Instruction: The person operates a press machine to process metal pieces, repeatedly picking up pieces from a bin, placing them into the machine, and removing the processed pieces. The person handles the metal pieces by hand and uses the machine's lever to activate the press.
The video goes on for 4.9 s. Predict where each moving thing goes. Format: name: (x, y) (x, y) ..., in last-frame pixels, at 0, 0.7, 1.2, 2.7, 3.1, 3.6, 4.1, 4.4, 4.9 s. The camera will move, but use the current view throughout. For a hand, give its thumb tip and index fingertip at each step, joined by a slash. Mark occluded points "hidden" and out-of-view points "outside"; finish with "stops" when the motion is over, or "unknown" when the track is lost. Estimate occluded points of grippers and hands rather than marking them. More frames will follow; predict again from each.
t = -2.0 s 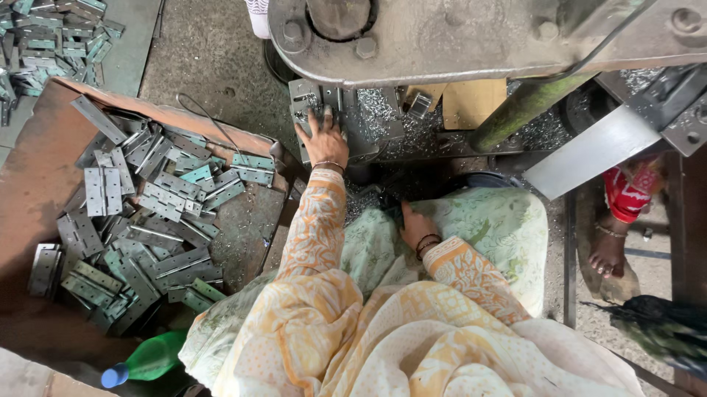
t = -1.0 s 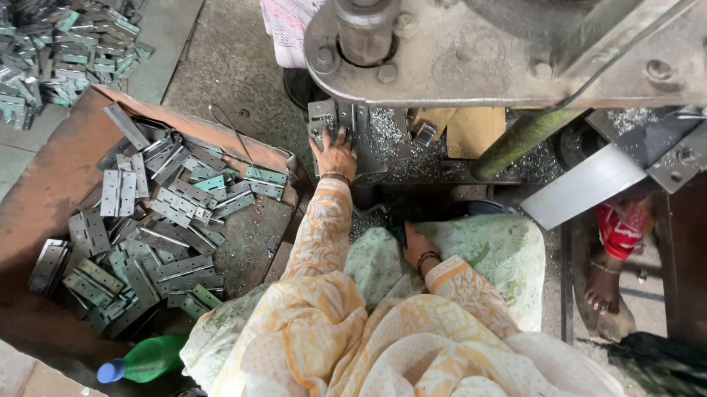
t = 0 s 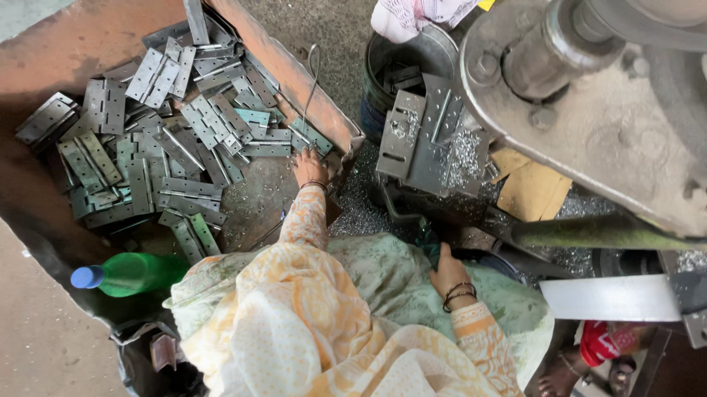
greenish steel butt hinge: (312, 138) (309, 137) (267, 155) (441, 137) (449, 129) stops
bent press lever with dark green wrapped grip: (430, 247) (429, 246) (429, 243) (437, 230) (470, 240) (466, 247) stops
left hand: (327, 166)/(313, 150) (302, 139)/(280, 143) (290, 165)/(261, 165) (426, 183)/(429, 164) (392, 187)/(396, 166) (374, 198)/(373, 184) (377, 203)/(381, 182) (371, 209)/(373, 190) (376, 205)/(380, 180)
right hand: (431, 271)/(445, 243) (432, 269)/(445, 242) (432, 267)/(442, 248) (443, 252)/(447, 238) (460, 265)/(469, 243) (632, 380)/(668, 358) (478, 298)/(483, 284) (482, 302)/(502, 290) (536, 292)/(545, 280)

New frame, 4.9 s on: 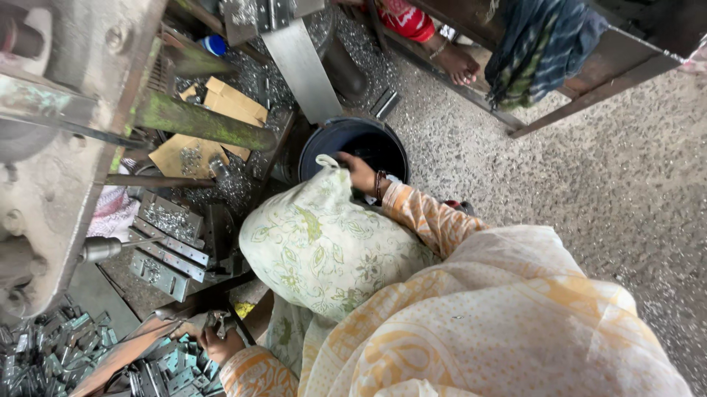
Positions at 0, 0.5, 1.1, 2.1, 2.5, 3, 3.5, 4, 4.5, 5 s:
greenish steel butt hinge: (169, 250) (169, 250) (169, 250) (169, 250) (169, 250) (169, 250) (169, 250) (180, 248) stops
bent press lever with dark green wrapped grip: (268, 251) (268, 251) (268, 251) (268, 251) (268, 251) (268, 251) (268, 251) (268, 251) (265, 251) (295, 243)
left hand: (225, 322)/(204, 317) (221, 321)/(197, 319) (216, 316)/(194, 313) (233, 286)/(213, 284) (237, 287)/(217, 286) (249, 288)/(233, 283) (241, 294)/(226, 290) (224, 266)/(205, 266) (213, 265)/(210, 259) (212, 266)/(207, 259)
right hand: (331, 174)/(328, 156) (326, 160)/(317, 144) (336, 150)/(329, 135) (364, 192)/(363, 187) (390, 194)/(387, 191) (391, 191)/(389, 191) (386, 174)/(383, 177) (302, 143)/(292, 140) (281, 265)/(257, 240) (298, 253)/(289, 231)

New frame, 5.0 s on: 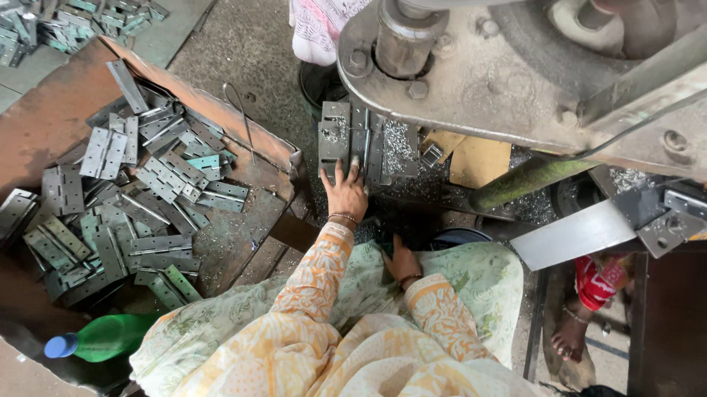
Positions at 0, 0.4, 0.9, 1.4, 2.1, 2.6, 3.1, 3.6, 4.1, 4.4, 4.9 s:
greenish steel butt hinge: (366, 149) (366, 140) (367, 146) (366, 140) (366, 136) (364, 128) (366, 160) (381, 178) (366, 165) (369, 157) (366, 153)
bent press lever with dark green wrapped grip: (387, 243) (390, 237) (392, 241) (388, 245) (388, 244) (394, 235) (399, 243) (414, 252) (414, 252) (397, 237) (390, 249)
left hand: (361, 188)/(360, 177) (363, 168)/(358, 165) (367, 186)/(362, 171) (362, 173)/(359, 157) (362, 159)/(360, 144) (363, 160)/(358, 145) (356, 197)/(359, 183) (348, 178)/(349, 171) (358, 190)/(355, 165) (365, 194)/(360, 184) (361, 191)/(357, 178)
right hand: (381, 251)/(396, 232) (392, 256)/(401, 225) (394, 260)/(402, 232) (389, 262)/(397, 237) (392, 265)/(398, 241) (395, 254)/(402, 230) (393, 257)/(402, 233) (403, 193)/(408, 183) (385, 194)/(382, 184) (384, 226)/(388, 207) (387, 262)/(397, 239)

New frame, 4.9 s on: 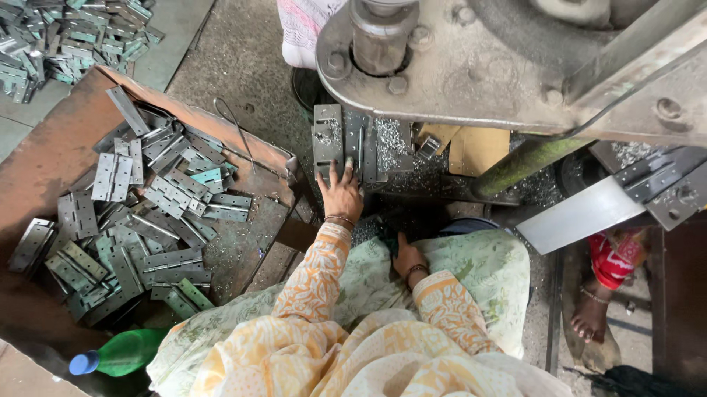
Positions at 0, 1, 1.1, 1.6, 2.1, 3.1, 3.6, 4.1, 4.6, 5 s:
greenish steel butt hinge: (360, 151) (361, 135) (361, 133) (362, 131) (360, 125) (356, 122) (356, 122) (356, 122) hidden hidden
grey steel butt hinge: (226, 207) (226, 207) (226, 207) (226, 207) (226, 207) (221, 209) (226, 211) (264, 192) (346, 154) (360, 140)
bent press lever with dark green wrapped grip: (392, 243) (394, 231) (394, 230) (394, 232) (393, 228) (366, 233) (371, 227) (391, 227) (412, 227) (423, 219)
left hand: (360, 189)/(355, 176) (365, 174)/(359, 160) (367, 167)/(360, 153) (367, 168)/(360, 153) (358, 156)/(355, 144) (234, 219)/(213, 224) (234, 216)/(207, 231) (265, 211)/(231, 207) (334, 175)/(324, 163) (354, 187)/(360, 172)
right hand: (393, 256)/(401, 233) (399, 249)/(405, 223) (398, 250)/(406, 223) (396, 252)/(405, 227) (399, 254)/(405, 229) (393, 248)/(394, 218) (396, 252)/(396, 221) (396, 243)/(398, 214) (401, 235)/(396, 209) (396, 231)/(397, 208)

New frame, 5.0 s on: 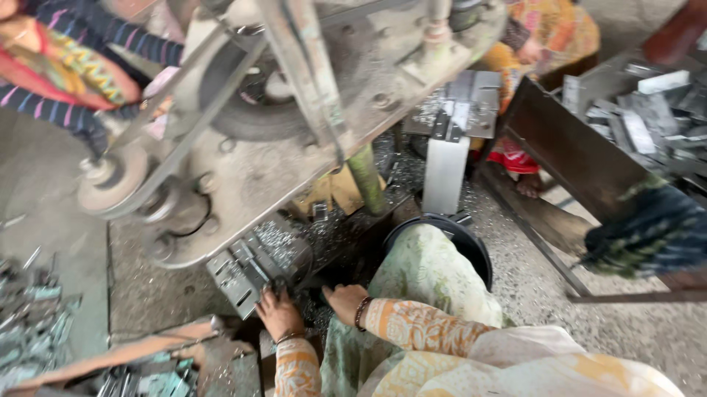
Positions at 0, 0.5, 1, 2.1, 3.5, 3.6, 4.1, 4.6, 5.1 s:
grey steel butt hinge: (256, 265) (263, 264) (262, 269) (257, 270) (250, 277) (253, 277) (244, 276) stops
bent press lever with dark green wrapped grip: (328, 296) (322, 298) (321, 300) (328, 298) (333, 308) (336, 309) (346, 311) stops
left hand: (287, 298)/(282, 282) (278, 303)/(280, 288) (277, 305)/(279, 288) (278, 303)/(279, 281) (283, 298)/(272, 287) stops
right hand: (340, 306)/(328, 287) (339, 312)/(326, 291) (336, 313)/(326, 297) (343, 310)/(327, 291) (341, 325)/(338, 301) (344, 324)/(341, 301) (358, 324)/(354, 303) (359, 320)/(355, 302) (360, 318)/(355, 298)

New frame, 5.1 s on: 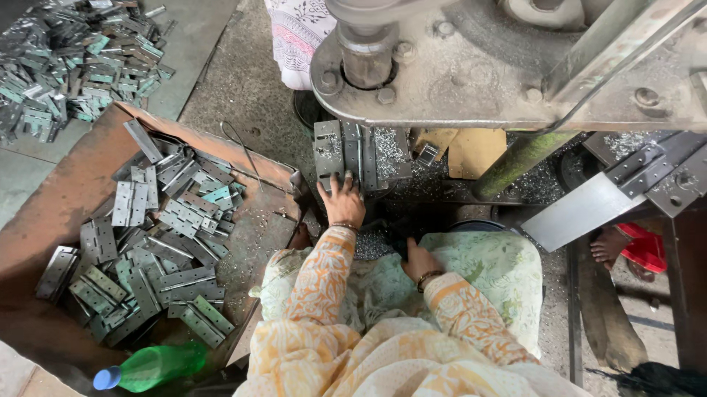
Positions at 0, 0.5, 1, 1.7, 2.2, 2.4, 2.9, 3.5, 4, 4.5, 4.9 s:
grey steel butt hinge: (359, 157) (359, 152) (359, 154) (354, 149) (346, 144) (347, 142) (349, 137) (354, 165) (359, 166) (377, 183) (377, 186)
bent press lever with dark green wrapped grip: (401, 247) (402, 247) (399, 249) (400, 245) (405, 234) (409, 228) (405, 236) (410, 236) (412, 238) (414, 251) (416, 261)
left hand: (359, 195)/(354, 187) (360, 188)/(356, 178) (361, 181)/(356, 169) (354, 166)/(349, 151) (351, 157)/(350, 142) (347, 163)/(347, 145) (346, 159)/(344, 145) (351, 206)/(347, 193) (351, 199)/(354, 185) (346, 192)/(345, 187) (344, 193)/(336, 179)
right hand: (405, 261)/(410, 242) (402, 262)/(409, 245) (404, 265)/(409, 247) (406, 263)/(411, 245) (407, 257)/(410, 242) (411, 251)/(408, 236) (406, 261)/(404, 245) (405, 256)/(406, 239) (407, 257)/(409, 237) (399, 215)/(410, 198) (414, 199)/(418, 193)

